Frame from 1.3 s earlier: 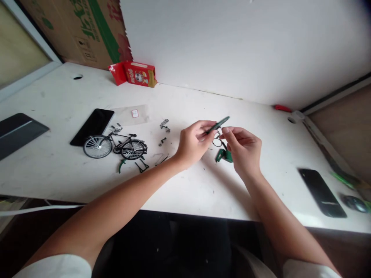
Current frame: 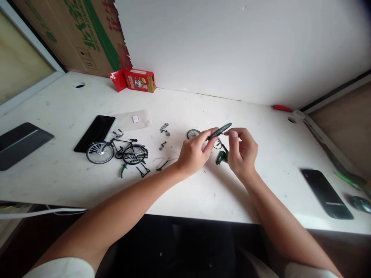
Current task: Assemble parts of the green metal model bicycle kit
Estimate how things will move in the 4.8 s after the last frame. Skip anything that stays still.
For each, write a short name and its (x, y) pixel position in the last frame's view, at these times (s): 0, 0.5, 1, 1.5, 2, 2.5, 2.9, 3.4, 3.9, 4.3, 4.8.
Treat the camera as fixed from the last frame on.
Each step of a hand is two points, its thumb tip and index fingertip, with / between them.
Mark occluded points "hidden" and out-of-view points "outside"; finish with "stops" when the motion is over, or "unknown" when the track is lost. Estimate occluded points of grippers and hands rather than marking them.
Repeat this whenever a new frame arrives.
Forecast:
green model bicycle frame with front wheel: (213, 136) (212, 130) (216, 136) (202, 127) (206, 132) (215, 129) (213, 138) (185, 108) (183, 108) (161, 90) (121, 66)
left hand: (216, 139)/(219, 128) (207, 125)/(201, 121) (215, 134)/(209, 124) (204, 120)/(198, 120) (207, 125)/(201, 120) (214, 135)/(208, 125) (217, 138)/(216, 139) (190, 104)/(186, 107) (187, 103)/(182, 107) (163, 82)/(160, 86) (121, 60)/(120, 63)
right hand: (230, 132)/(226, 134) (210, 140)/(219, 121) (217, 136)/(228, 118) (212, 147)/(215, 124) (220, 137)/(227, 118) (228, 128)/(229, 126) (226, 130)/(225, 130) (221, 135)/(219, 134) (222, 150)/(224, 147) (222, 149)/(224, 140) (151, 179)/(146, 165)

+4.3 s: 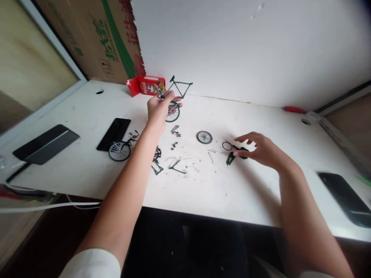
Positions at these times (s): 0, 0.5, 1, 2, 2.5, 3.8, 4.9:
green model bicycle frame with front wheel: (174, 94) (142, 74) (160, 73) (204, 122) (205, 130) (213, 136) (210, 135)
curved green mudguard: (138, 167) (138, 167) (140, 165) (218, 127) (220, 131) (244, 129) (234, 120)
left hand: (177, 86)/(173, 91) (142, 68)/(141, 72) (159, 65)/(158, 71) (207, 121)/(201, 120) (208, 127)/(202, 126) (218, 135)/(210, 133) (215, 134)/(207, 131)
right hand: (232, 150)/(234, 141) (165, 176)/(159, 163) (149, 162)/(156, 163) (230, 129)/(231, 128) (232, 133)/(231, 132) (257, 126)/(248, 125) (245, 126)/(237, 128)

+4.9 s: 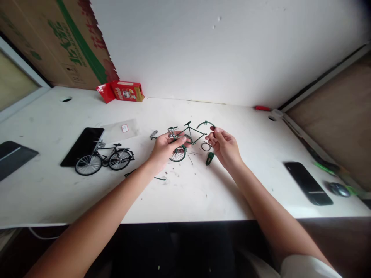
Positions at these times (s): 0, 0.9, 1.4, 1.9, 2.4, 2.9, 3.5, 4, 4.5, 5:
green model bicycle frame with front wheel: (185, 139) (186, 136) (187, 136) (185, 136) (188, 142) (191, 140) (184, 134) (169, 123) (169, 122) (176, 129)
curved green mudguard: (205, 123) (205, 130) (205, 125) (208, 120) (204, 144) (204, 142) (199, 138) (196, 135) stops
thin green V-shaped rear frame stay: (159, 178) (159, 178) (159, 178) (159, 178) (159, 178) (159, 178) (159, 178) (159, 178) (154, 174) (187, 142)
left hand: (189, 137)/(183, 135) (187, 135)/(183, 134) (189, 137)/(183, 133) (190, 138)/(182, 131) (194, 151)/(190, 145) (193, 144)/(187, 134) (182, 130)/(187, 135) (173, 128)/(173, 123) (172, 125)/(172, 121) (176, 130)/(177, 126)
right hand: (216, 127)/(211, 130) (208, 132)/(205, 133) (208, 132)/(208, 133) (214, 128)/(213, 130) (203, 138)/(205, 139) (209, 139)/(205, 141) (196, 151)/(188, 143) (178, 168)/(173, 163) (161, 175)/(164, 174) (197, 142)/(194, 140)

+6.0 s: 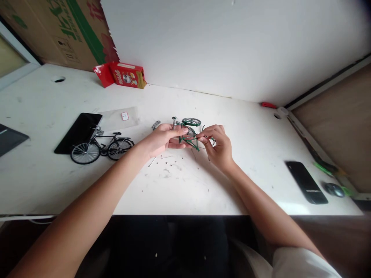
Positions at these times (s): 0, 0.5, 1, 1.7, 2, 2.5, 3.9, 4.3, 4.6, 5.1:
left hand: (189, 129)/(189, 132) (190, 130)/(192, 135) (189, 128)/(192, 133) (188, 126)/(191, 131) (188, 126)/(190, 132) (188, 127)/(190, 132) (192, 139)/(189, 129) (193, 137)/(191, 124) (195, 143)/(195, 130) (197, 144)/(194, 128)
right hand: (199, 137)/(197, 138) (199, 137)/(196, 138) (198, 139)/(197, 138) (199, 139)/(198, 139) (199, 139)/(198, 139) (199, 140)/(198, 139) (200, 140)/(197, 139) (204, 138)/(206, 134) stops

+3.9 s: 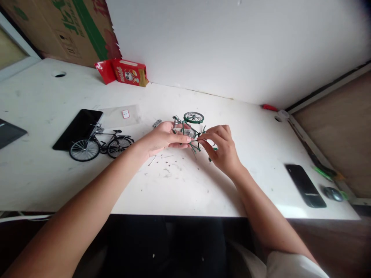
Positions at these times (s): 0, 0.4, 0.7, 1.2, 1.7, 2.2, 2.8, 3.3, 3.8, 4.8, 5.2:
left hand: (193, 139)/(190, 128) (195, 137)/(192, 124) (196, 144)/(196, 130) (198, 144)/(196, 128) (197, 144)/(196, 126) (196, 139)/(197, 129) (198, 139)/(199, 132) (198, 137)/(198, 131) (198, 145)/(195, 138) (197, 137)/(195, 132) (200, 135)/(197, 131)
right hand: (201, 141)/(198, 139) (206, 139)/(207, 135) (207, 136)/(209, 135) (207, 135)/(208, 136) (214, 132)/(208, 133) (207, 137)/(207, 132) (209, 136)/(208, 134) (198, 148)/(202, 139) (196, 152)/(193, 148) (204, 138)/(203, 139) (205, 138)/(204, 135)

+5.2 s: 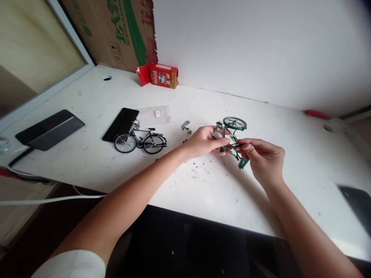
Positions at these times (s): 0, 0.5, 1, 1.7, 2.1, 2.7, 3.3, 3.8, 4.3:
green model bicycle frame with front wheel: (230, 139) (230, 139) (226, 127) (227, 129) (226, 129) (226, 130) stops
thin green V-shaped rear frame stay: (234, 148) (234, 148) (236, 138) (244, 137) stops
left hand: (236, 141)/(231, 135) (235, 140)/(231, 135) (232, 134)/(227, 131) (234, 139)/(232, 131) (238, 142)/(232, 137) (236, 141)/(232, 136) (236, 142)/(233, 136) (238, 147)/(235, 138) (238, 148)/(234, 140)
right hand: (242, 144)/(240, 141) (243, 143)/(240, 140) (246, 147)/(251, 144) (243, 145)/(246, 146) (240, 147)/(241, 147) (239, 147)/(241, 147) (239, 147)/(240, 148) (244, 146)/(240, 149) (243, 145)/(243, 146)

